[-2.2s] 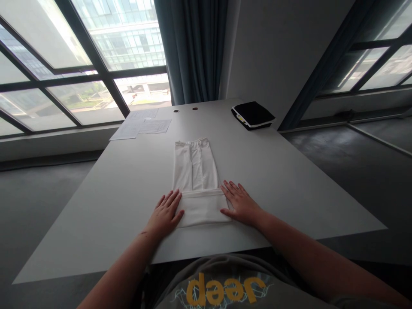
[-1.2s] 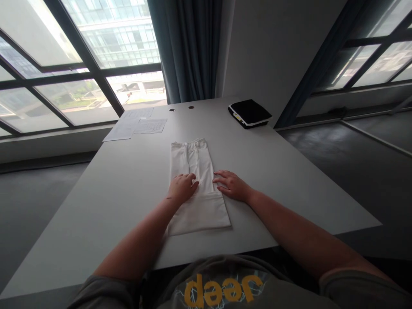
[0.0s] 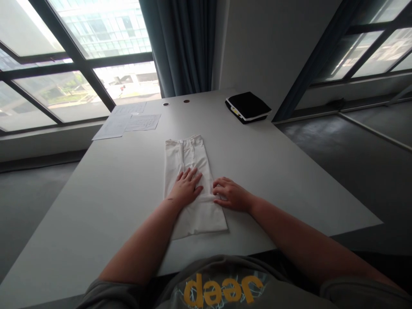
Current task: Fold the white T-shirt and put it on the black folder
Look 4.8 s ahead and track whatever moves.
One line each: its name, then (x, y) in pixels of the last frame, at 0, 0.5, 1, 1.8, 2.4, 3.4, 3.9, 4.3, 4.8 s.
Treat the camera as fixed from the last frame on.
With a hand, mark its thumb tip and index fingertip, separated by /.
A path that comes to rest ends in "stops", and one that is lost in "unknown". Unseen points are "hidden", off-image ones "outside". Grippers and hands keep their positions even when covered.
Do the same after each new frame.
left hand: (201, 187)/(202, 173) (199, 167)/(198, 157) (178, 159)/(175, 151) (169, 147)/(169, 142) (163, 147)/(160, 138) (166, 178)/(168, 179) (164, 161)/(166, 157) (169, 158)/(168, 157) (166, 156)/(166, 157)
right hand: (214, 200)/(213, 196) (214, 194)/(207, 186) (215, 174)/(209, 170) (201, 143)/(198, 137) (205, 140)/(202, 136) (212, 171)/(206, 172) (211, 157)/(206, 156) (204, 153)/(204, 152) (207, 151)/(206, 151)

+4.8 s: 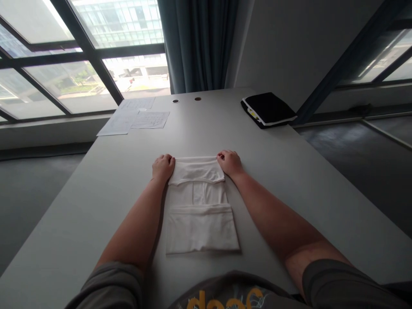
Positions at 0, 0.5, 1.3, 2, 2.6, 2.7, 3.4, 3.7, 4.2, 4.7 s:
left hand: (173, 159)/(173, 160) (189, 168)/(190, 159) (175, 169)/(176, 159) (184, 244)/(192, 233) (176, 224)/(184, 221) (176, 221)/(182, 217) (176, 181)/(176, 191) (178, 181)/(175, 179) (200, 184)/(201, 175) (192, 187)/(189, 186)
right hand: (219, 157)/(218, 157) (199, 174)/(200, 161) (217, 168)/(211, 163) (229, 228)/(216, 220) (238, 214)/(228, 212) (237, 215)/(230, 213) (228, 182)/(230, 173) (228, 183)/(227, 177) (212, 191)/(212, 177) (215, 180)/(213, 175)

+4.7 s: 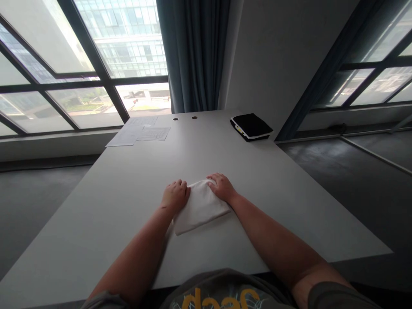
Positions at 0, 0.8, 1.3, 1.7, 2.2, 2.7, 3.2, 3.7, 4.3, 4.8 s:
white T-shirt: (201, 205) (199, 209) (198, 208) (197, 205) (197, 202) (195, 201) (184, 211) stops
left hand: (189, 188)/(186, 189) (189, 187)/(190, 188) (181, 195)/(185, 189) (179, 190)/(179, 187) (174, 197)/(173, 189) (170, 197)/(171, 192) (155, 211)/(155, 210) (207, 199)/(216, 199) (211, 197)/(212, 199) (209, 194)/(210, 188)
right hand: (209, 183)/(207, 180) (203, 192)/(199, 184) (206, 190)/(202, 183) (208, 185)/(206, 181) (221, 197)/(219, 195) (218, 202)/(218, 203) (212, 211)/(215, 209) (216, 206)/(218, 209) (220, 205)/(221, 207) (218, 204)/(215, 206)

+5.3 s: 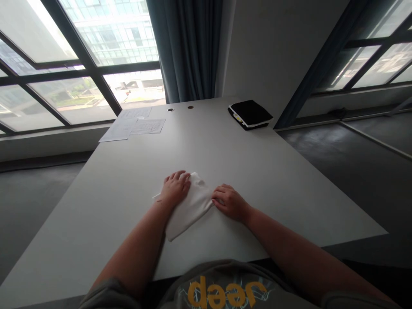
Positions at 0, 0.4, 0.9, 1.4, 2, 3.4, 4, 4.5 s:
white T-shirt: (185, 204) (184, 206) (187, 199) (187, 198) (188, 197) (189, 195) (189, 196) (195, 180)
left hand: (188, 182)/(190, 175) (164, 195)/(163, 197) (155, 183)/(156, 184) (162, 185)/(161, 187) stops
right hand: (213, 199)/(213, 201) (212, 193)/(209, 190) (195, 186)/(192, 173) (200, 180)/(202, 169) (203, 180)/(203, 172) (203, 178)/(199, 171) (199, 188)/(195, 170) (206, 169)/(192, 154)

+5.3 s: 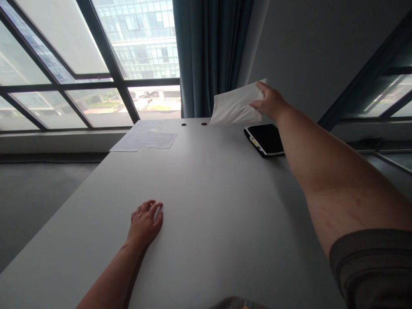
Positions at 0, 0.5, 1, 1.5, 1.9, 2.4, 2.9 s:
white T-shirt: (238, 105) (255, 118) (269, 128) (281, 137) (280, 138) stops

